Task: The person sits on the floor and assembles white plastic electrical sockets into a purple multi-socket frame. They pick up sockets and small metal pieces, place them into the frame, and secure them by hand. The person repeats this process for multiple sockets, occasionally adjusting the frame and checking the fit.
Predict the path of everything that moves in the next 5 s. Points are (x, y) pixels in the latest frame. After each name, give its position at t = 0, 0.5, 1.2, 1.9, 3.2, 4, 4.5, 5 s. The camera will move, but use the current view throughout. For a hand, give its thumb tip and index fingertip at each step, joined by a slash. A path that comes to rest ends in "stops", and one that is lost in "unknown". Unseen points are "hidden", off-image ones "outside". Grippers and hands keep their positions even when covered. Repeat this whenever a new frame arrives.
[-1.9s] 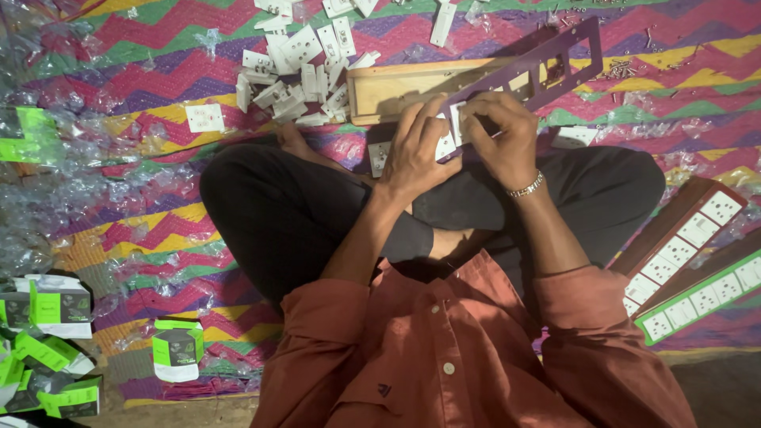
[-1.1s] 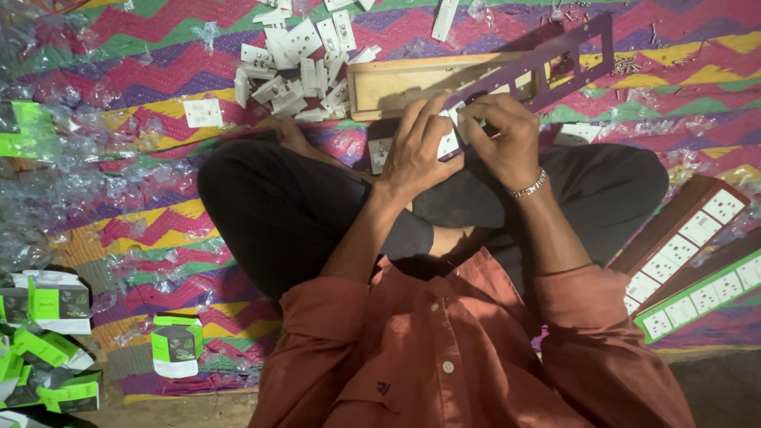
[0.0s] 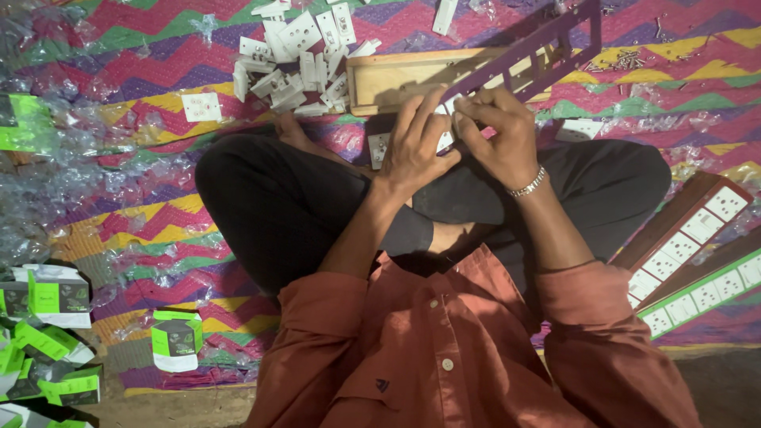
purple multi-socket frame: (514, 73) (481, 144) (452, 174) (472, 164) (488, 175) (317, 56) (382, 90) (399, 115)
left hand: (455, 141)/(447, 115) (432, 193)/(427, 193) (405, 212)/(398, 217) (406, 194)/(407, 202) (417, 208)/(427, 199) (350, 171)/(352, 148) (359, 169)/(395, 155) (367, 173)/(408, 168)
right hand: (462, 111)/(462, 96) (442, 175)/(449, 167) (412, 202)/(433, 175) (424, 195)/(446, 175) (429, 196)/(451, 177) (561, 130)/(574, 124) (519, 127)/(529, 116) (436, 170)/(434, 168)

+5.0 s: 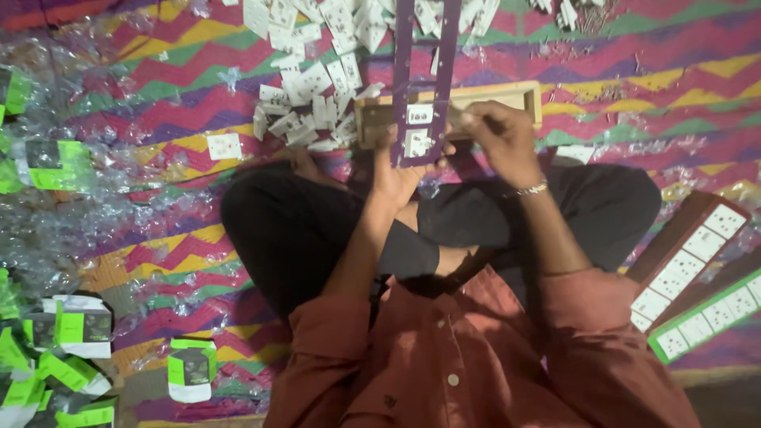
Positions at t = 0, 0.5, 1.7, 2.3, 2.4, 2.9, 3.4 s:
purple multi-socket frame: (426, 53) (439, 64) (415, 70) (419, 40) (417, 43) (394, 44) (423, 36)
left hand: (390, 124)/(436, 120) (402, 127)/(439, 129) (382, 122)/(425, 118) (379, 127)/(430, 121) (418, 139)/(430, 131) (367, 131)/(394, 115) (419, 139)/(400, 111)
right hand: (468, 120)/(465, 119) (453, 120)/(449, 122) (458, 141)/(448, 134) (456, 139)/(445, 98) (449, 147)/(430, 115) (446, 138)/(414, 119) (544, 73)/(557, 50)

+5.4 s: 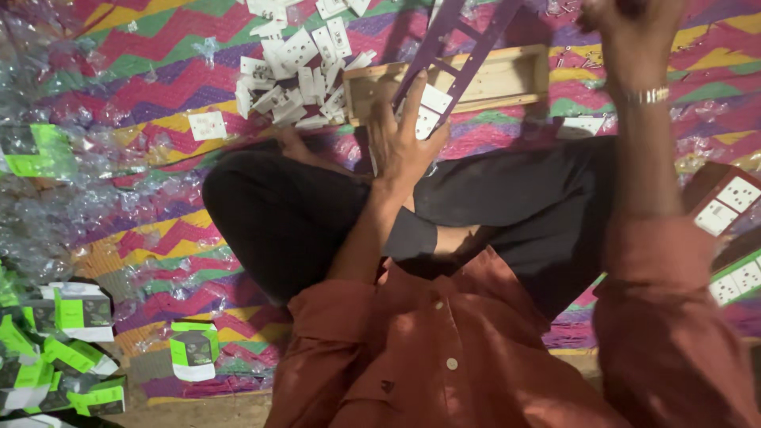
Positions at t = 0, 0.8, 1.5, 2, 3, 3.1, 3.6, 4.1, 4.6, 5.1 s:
purple multi-socket frame: (466, 42) (472, 25) (484, 35) (423, 6) (436, 29) (440, 31) (445, 28) (447, 33) (474, 27) (474, 21)
left hand: (441, 119)/(423, 76) (438, 124)/(423, 81) (446, 133)/(448, 105) (412, 112)/(402, 94) (403, 104)/(404, 82) (404, 105)/(406, 82) (407, 101)/(409, 82) (411, 103)/(418, 90) (420, 108)/(427, 99) (423, 108)/(429, 95)
right hand: (580, 11)/(583, 30) (448, 112)/(448, 103) (447, 114)/(446, 95) (560, 37)/(574, 18) (602, 43)/(622, 36) (604, 45)/(622, 36) outside (456, 99)/(454, 86) (442, 107)/(442, 97) (441, 105)/(442, 90)

